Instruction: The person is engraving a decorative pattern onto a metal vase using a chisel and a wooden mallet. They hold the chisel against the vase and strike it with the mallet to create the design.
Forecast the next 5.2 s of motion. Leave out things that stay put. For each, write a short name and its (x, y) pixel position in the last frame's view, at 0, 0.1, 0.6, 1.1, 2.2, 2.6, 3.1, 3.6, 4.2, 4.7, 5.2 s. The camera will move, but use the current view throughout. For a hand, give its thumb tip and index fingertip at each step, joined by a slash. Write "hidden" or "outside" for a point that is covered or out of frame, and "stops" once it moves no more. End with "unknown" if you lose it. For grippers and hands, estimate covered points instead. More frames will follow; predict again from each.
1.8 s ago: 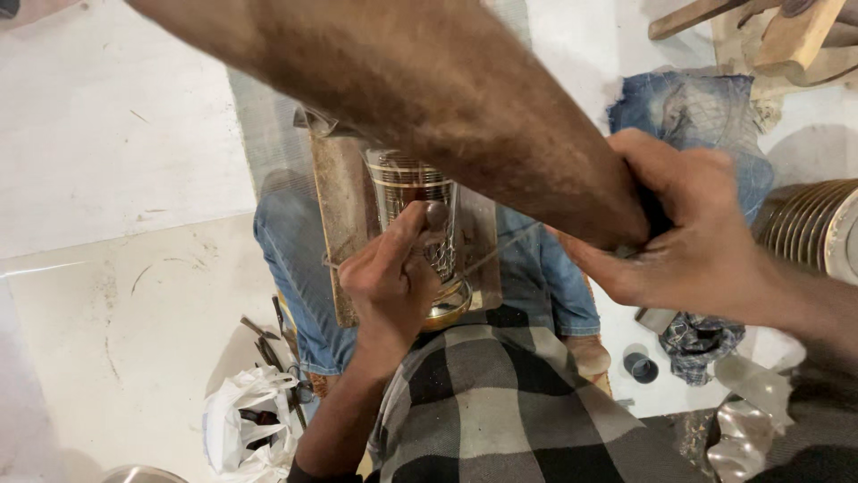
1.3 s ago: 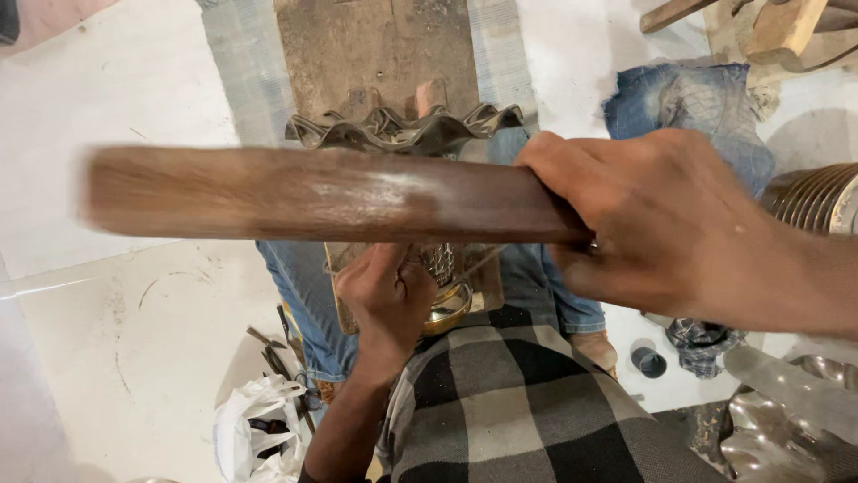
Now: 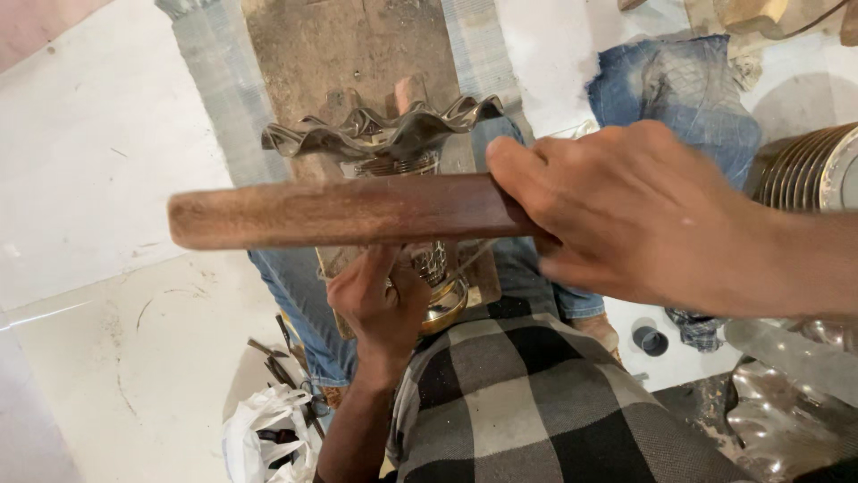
wooden mallet stick: (369, 211) (295, 197) (293, 170) (298, 178) (334, 158) (393, 182) (578, 165) (494, 112) (426, 185) (417, 162) (420, 196)
dark-handled engraving chisel: hidden hidden hidden hidden (450, 228) (429, 235) (447, 206) (462, 207) (445, 220) (432, 230) (430, 230)
left hand: (394, 267)/(398, 220) (393, 268)/(395, 220) (395, 266)/(402, 224) (406, 255)/(413, 226) (428, 266)/(430, 222) (416, 242)/(413, 216) (427, 236)/(432, 186) (422, 242)/(437, 195) (414, 245)/(430, 200) (403, 241)/(420, 207) (405, 238)/(427, 222)
right hand: (567, 226)/(551, 183) (545, 218)/(513, 174) (525, 232)/(513, 175) (537, 225)/(522, 177) (531, 210)/(508, 178) (564, 241)/(532, 198) (526, 264)/(537, 252) (548, 220)/(564, 175) (589, 230)/(580, 194) (572, 235)/(562, 189) (596, 231)/(582, 194)

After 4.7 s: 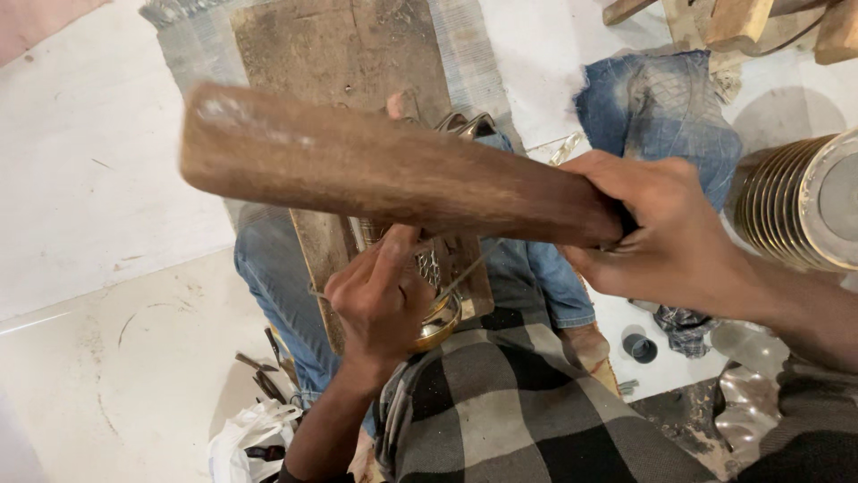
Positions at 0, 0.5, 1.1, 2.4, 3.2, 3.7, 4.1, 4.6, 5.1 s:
wooden mallet stick: (409, 174) (411, 207) (445, 193) (408, 187) (276, 101) (328, 151) (574, 76) (631, 196) (470, 159)
dark-handled engraving chisel: (424, 241) (422, 241) (420, 241) hidden (410, 212) (414, 213) (360, 227) (426, 245) (477, 246)
left hand: (395, 253)/(412, 219) (397, 250)/(419, 234) (393, 244)/(404, 219) (399, 244)/(393, 209) (396, 238)/(388, 197) (405, 244)/(398, 201) (388, 233)/(364, 209) (432, 265)/(426, 226) (439, 280)/(450, 229)
right hand: (563, 247)/(553, 201) (587, 242)/(572, 205) (593, 241)/(588, 198) (631, 221)/(612, 170) (535, 196)/(531, 142) (556, 195)/(530, 134) (529, 192)/(544, 157) (582, 261)/(597, 239) (557, 272)/(563, 227)

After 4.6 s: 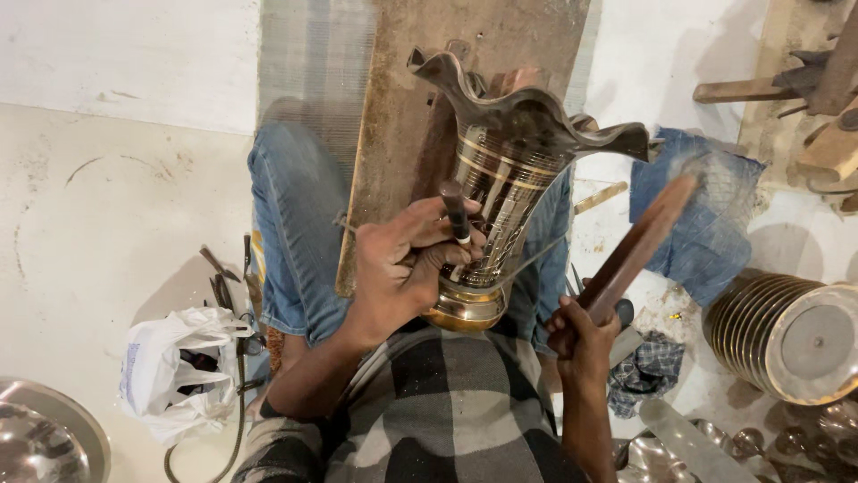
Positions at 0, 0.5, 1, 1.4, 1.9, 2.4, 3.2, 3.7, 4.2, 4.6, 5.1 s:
wooden mallet stick: (633, 255) (539, 158) (487, 184) (504, 179) (535, 136) (525, 191) (593, 181) (568, 205) (672, 192) (746, 195) (606, 219)
dark-handled engraving chisel: (459, 221) (507, 244) (486, 238) (490, 232) (501, 226) (496, 236) (517, 234) (518, 242) (537, 241) (542, 246) (542, 251)
left hand: (453, 242)/(471, 203) (452, 259)/(494, 217) (447, 249)/(478, 214) (454, 252)/(489, 200) (455, 262)/(493, 205) (460, 256)/(503, 204) (461, 259)/(514, 212) (471, 245)/(533, 213) (474, 246)/(548, 219) (481, 238)/(547, 227) (496, 248)/(557, 231)
right hand: (565, 294)/(584, 279) (569, 298)/(596, 261) (649, 262)/(655, 226) (649, 254)/(662, 216) (623, 256)/(635, 222) (637, 268)/(639, 226) (623, 264)/(644, 246) (638, 272)/(658, 254) (641, 278)/(670, 267) (649, 282)/(672, 280) (659, 296)/(679, 279)

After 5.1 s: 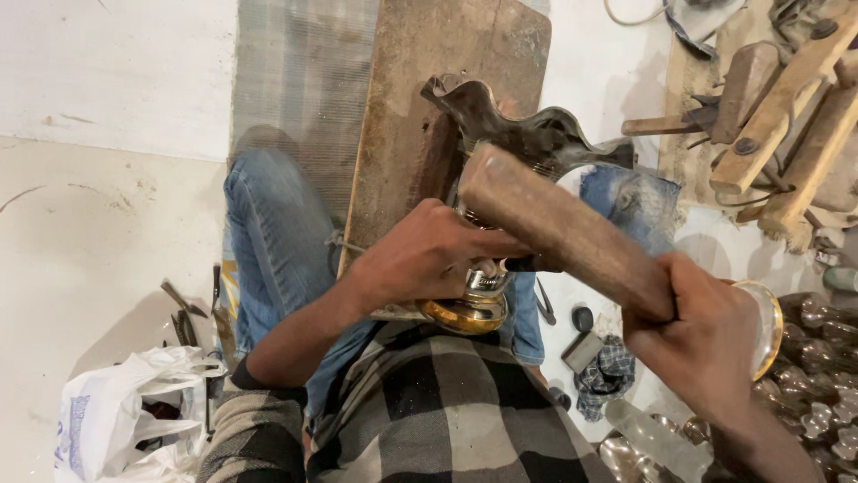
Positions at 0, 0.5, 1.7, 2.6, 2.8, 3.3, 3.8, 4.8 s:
wooden mallet stick: (570, 233) (604, 256) (619, 168) (646, 147) (562, 150) (607, 124) (615, 153) (550, 149)
dark-handled engraving chisel: (520, 264) (516, 267) (496, 239) (498, 230) (505, 226) (511, 229) (448, 184) (459, 217)
left hand: (476, 265)/(533, 245) (463, 267)/(524, 247) (454, 252)/(495, 216) (452, 243)/(499, 212) (458, 238)/(501, 215) (457, 240)/(503, 216) (465, 217)/(460, 176) (443, 229)/(470, 206)
right hand: (622, 299)/(636, 282) (601, 301)/(615, 292) (584, 316)/(607, 290) (623, 306)/(635, 272) (640, 298)/(663, 253) (629, 291)/(643, 244) (586, 295)/(606, 266) (566, 298)/(579, 253)

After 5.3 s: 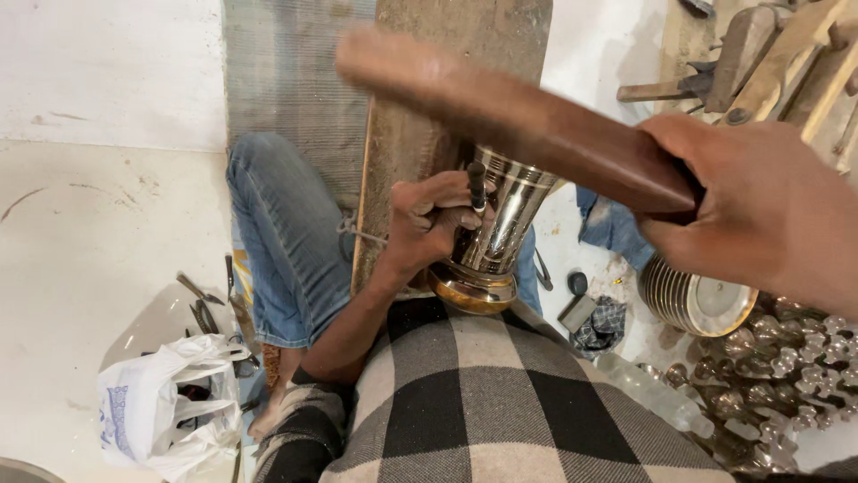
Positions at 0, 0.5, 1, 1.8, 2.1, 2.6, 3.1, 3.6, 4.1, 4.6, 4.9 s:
wooden mallet stick: (520, 121) (499, 102) (514, 130) (514, 135) (522, 164) (506, 148) (551, 82) (503, 112) (506, 107) (530, 76) (508, 155)
right hand: (649, 232)/(642, 184) (623, 219)/(628, 168) (641, 225)/(653, 177) (649, 240)/(654, 197) (646, 236)/(645, 183) (647, 240)/(644, 205) (623, 231)/(632, 182) (616, 233)/(624, 193) (624, 215)/(623, 164) (627, 216)/(627, 175) (630, 225)/(636, 184)

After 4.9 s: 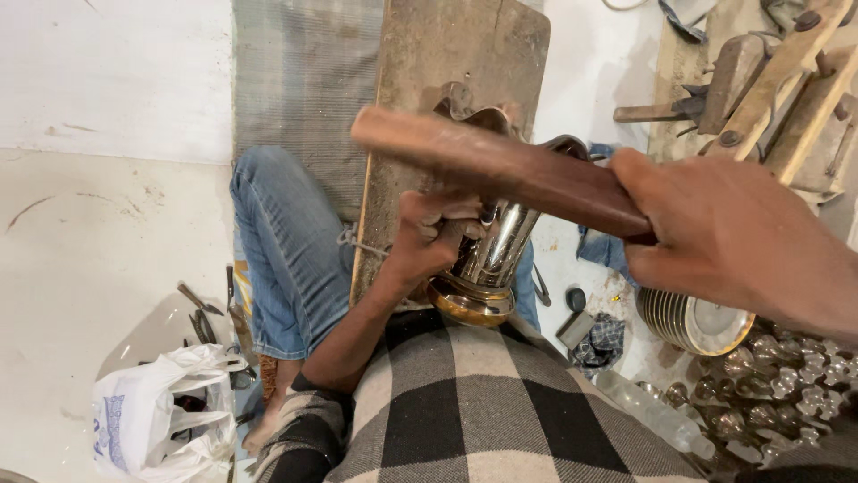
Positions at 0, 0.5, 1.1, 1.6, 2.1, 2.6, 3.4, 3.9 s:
wooden mallet stick: (507, 172) (504, 160) (538, 100) (518, 128) (523, 99) (531, 149) (539, 80) (626, 113)
dark-handled engraving chisel: (488, 212) (485, 207) (490, 197) (497, 195) (499, 186) (495, 188) (492, 190) (448, 164)
left hand: (466, 213)/(491, 188) (465, 215)/(490, 189) (480, 196)/(505, 174) (482, 192)/(509, 171) (482, 198)/(504, 165) (481, 193)/(504, 169) (482, 193)/(507, 171) (460, 184)/(461, 149)
right hand: (627, 242)/(633, 201) (629, 243)/(633, 204) (601, 237)/(604, 185) (622, 237)/(619, 186) (616, 218)/(615, 158) (653, 227)/(661, 188) (631, 228)/(645, 188) (579, 232)/(595, 221)

